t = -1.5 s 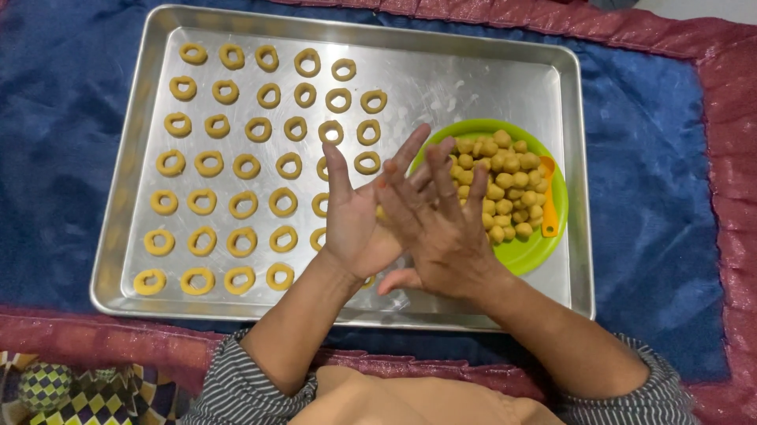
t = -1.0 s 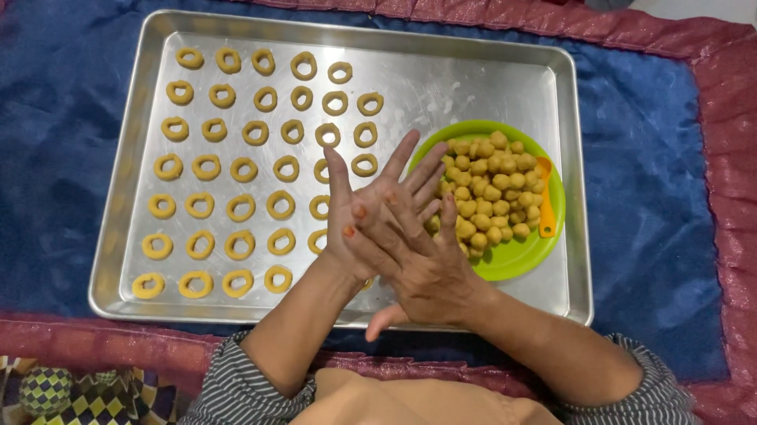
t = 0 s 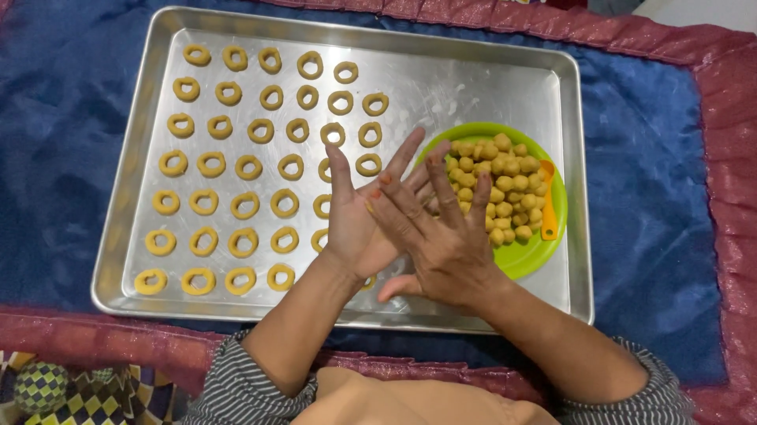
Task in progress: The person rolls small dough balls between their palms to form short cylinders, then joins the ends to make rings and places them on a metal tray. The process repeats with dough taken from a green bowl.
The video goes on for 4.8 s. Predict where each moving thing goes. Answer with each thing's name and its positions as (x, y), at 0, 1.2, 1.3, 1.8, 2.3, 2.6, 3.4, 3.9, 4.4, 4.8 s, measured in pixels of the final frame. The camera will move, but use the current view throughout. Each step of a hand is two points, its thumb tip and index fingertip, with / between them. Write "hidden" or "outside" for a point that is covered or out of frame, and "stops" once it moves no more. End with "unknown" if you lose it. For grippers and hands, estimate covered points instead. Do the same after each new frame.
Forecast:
yellow dough piece: (371, 208) (373, 211) (373, 211) (401, 208) (433, 204) (462, 183) (436, 174) (439, 182) (433, 185) (395, 111)
left hand: (332, 147)/(424, 131) (320, 143)/(413, 123) (330, 147)/(425, 130) (330, 143)/(426, 126) (378, 157)/(460, 159) (438, 191)/(443, 190) (409, 167)/(404, 148) (413, 181)/(418, 163) (414, 186)/(416, 161) (386, 102)/(382, 84)
right hand: (372, 304)/(370, 197) (367, 342)/(348, 241) (372, 305)/(370, 198) (376, 313)/(371, 207) (412, 204)/(409, 189) (456, 175)/(438, 163) (446, 173)/(439, 158) (438, 172)/(440, 159) (426, 172)/(428, 163) (390, 93)/(395, 92)

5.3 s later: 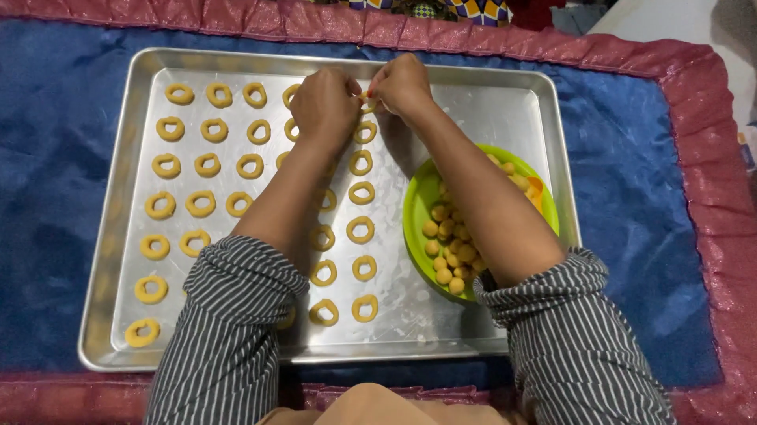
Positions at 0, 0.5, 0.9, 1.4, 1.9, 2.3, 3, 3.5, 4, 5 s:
yellow dough piece: hidden hidden hidden (397, 226) (402, 226) (407, 226) hidden hidden (376, 232) (367, 218)
left hand: (351, 99)/(356, 96) (365, 88)/(368, 82) (428, 154)/(433, 135) (333, 161)/(404, 138) (324, 164)/(421, 132) (326, 169)/(420, 138) (324, 166)/(416, 138) (324, 170)/(417, 151) (331, 170)/(424, 149) (309, 162)/(392, 139)
right hand: (376, 92)/(368, 95) (406, 104)/(399, 110) (445, 158)/(442, 144) (389, 249)/(381, 219) (396, 307)/(401, 197) (383, 346)/(377, 240) (384, 316)/(377, 216) (380, 343)/(363, 244) (378, 326)/(375, 219) (400, 359)/(432, 324)

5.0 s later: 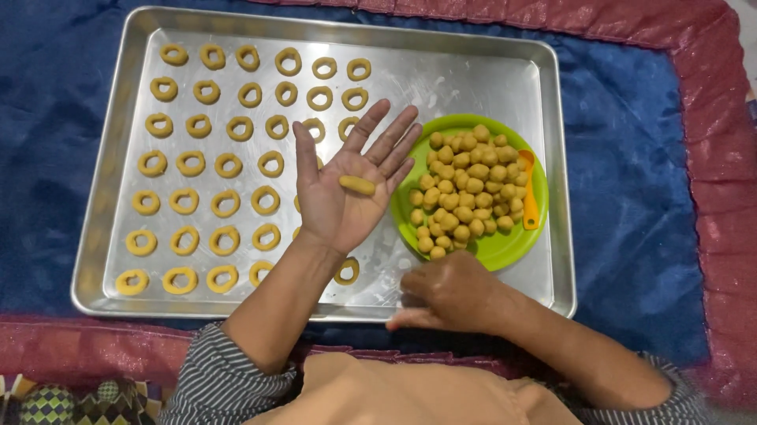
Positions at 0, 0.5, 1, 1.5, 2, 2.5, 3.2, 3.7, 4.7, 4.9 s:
yellow dough piece: (357, 184) (377, 200) (378, 200) (380, 200) (381, 200) (361, 189) (388, 209) (382, 215) (370, 227) (360, 223)
green bowl of dough balls: (470, 194) (470, 194) (470, 194) (470, 194) (470, 194) (471, 196) (474, 239) stops
left hand: (299, 123)/(385, 104) (327, 137)/(412, 123) (324, 136)/(423, 117) (314, 151)/(402, 119) (313, 148)/(415, 124) (293, 144)/(377, 114) (326, 147)/(429, 133) (309, 146)/(410, 118) (313, 154)/(416, 128) (313, 151)/(411, 127)
right hand: (388, 328)/(422, 296) (412, 276)/(421, 255) (383, 323)/(363, 223) (373, 338)/(355, 233) (392, 290)/(396, 179) (441, 281)/(464, 286) (395, 296)/(398, 187) (379, 300)/(374, 192) (388, 323)/(366, 213) (375, 313)/(360, 216)

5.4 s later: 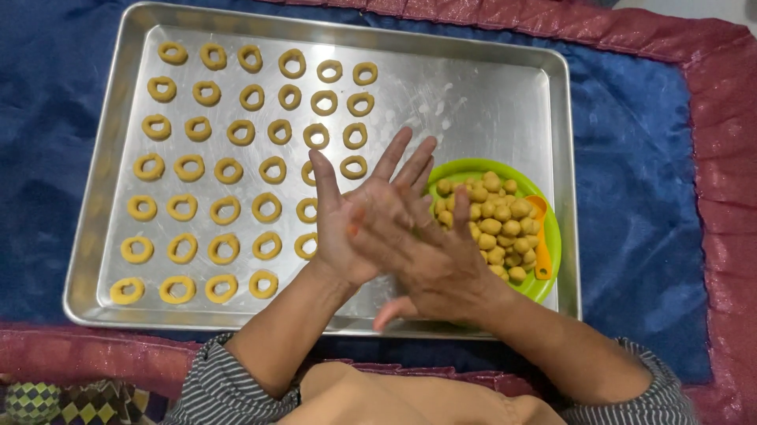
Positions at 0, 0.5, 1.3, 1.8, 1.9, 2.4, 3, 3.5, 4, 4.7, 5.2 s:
yellow dough piece: hidden hidden (392, 231) (381, 222) (380, 220) (378, 218) (377, 216) hidden hidden hidden hidden
left hand: (315, 150)/(410, 129) (318, 151)/(413, 133) (328, 154)/(434, 144) (318, 150)/(408, 130) (325, 152)/(424, 135) (316, 147)/(409, 129) (325, 149)/(426, 137) (319, 147)/(414, 129) (323, 148)/(422, 133) (326, 148)/(421, 135) (326, 149)/(431, 137)
right hand: (370, 333)/(350, 231) (366, 345)/(342, 244) (397, 308)/(404, 180) (369, 351)/(343, 245) (376, 304)/(373, 191) (362, 342)/(338, 240) (377, 309)/(372, 191) (372, 335)/(346, 231) (376, 332)/(358, 231) (368, 336)/(343, 233) (377, 312)/(370, 199)

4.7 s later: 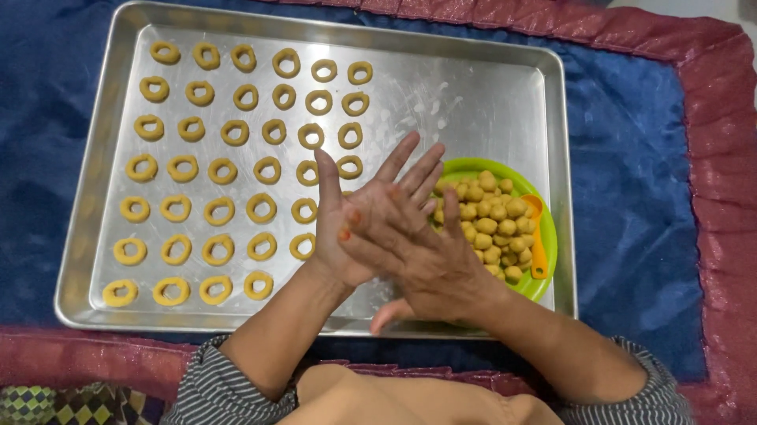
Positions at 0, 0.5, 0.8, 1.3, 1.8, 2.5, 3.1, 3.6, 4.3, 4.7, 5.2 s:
yellow dough piece: hidden hidden (378, 194) (378, 193) (385, 203) (400, 174) (426, 165) (427, 193) (438, 194) (429, 150) (389, 88)
left hand: (322, 149)/(418, 135) (322, 150)/(428, 138) (322, 149)/(431, 138) (321, 147)/(433, 132) (312, 141)/(413, 123) (396, 186)/(399, 148) (390, 170)/(380, 145) (407, 184)/(402, 168) (421, 200)/(416, 155) (418, 165)/(403, 130) (379, 128)/(386, 105)
right hand: (365, 338)/(340, 235) (374, 314)/(367, 200) (380, 299)/(379, 178) (379, 286)/(380, 171) (424, 221)/(439, 154) (429, 184)/(434, 172) (456, 162)/(451, 149) (428, 178)/(430, 161) (422, 182)/(427, 172) (429, 135)/(430, 125) (390, 78)/(390, 74)

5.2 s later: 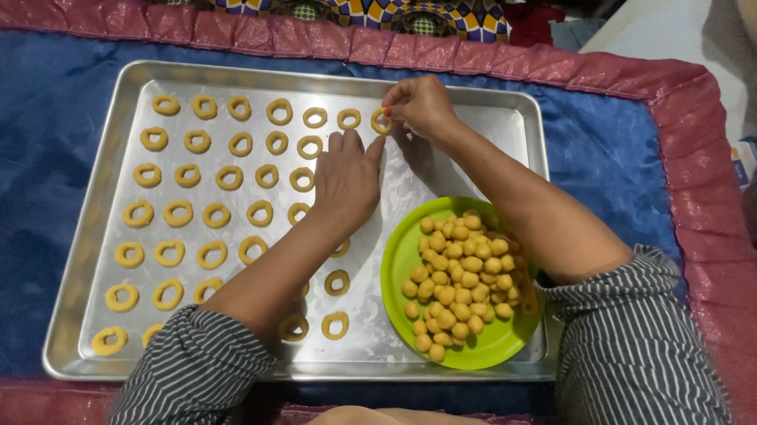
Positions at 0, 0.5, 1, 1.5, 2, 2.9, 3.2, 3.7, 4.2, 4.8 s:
left hand: (374, 156)/(381, 136) (364, 160)/(362, 160) (366, 170)/(383, 163) (295, 182)/(388, 137) (325, 199)/(413, 168) (315, 192)/(404, 170) (315, 192)/(410, 166) (317, 192)/(417, 171) (317, 191)/(415, 171) (316, 192)/(406, 173)
right hand: (385, 111)/(384, 108) (392, 107)/(397, 101) (416, 205)/(414, 193) (354, 375)/(358, 246) (363, 347)/(400, 215) (360, 375)/(349, 264) (361, 360)/(361, 241) (363, 374)/(360, 264) (369, 399)/(348, 288) (358, 400)/(345, 288)

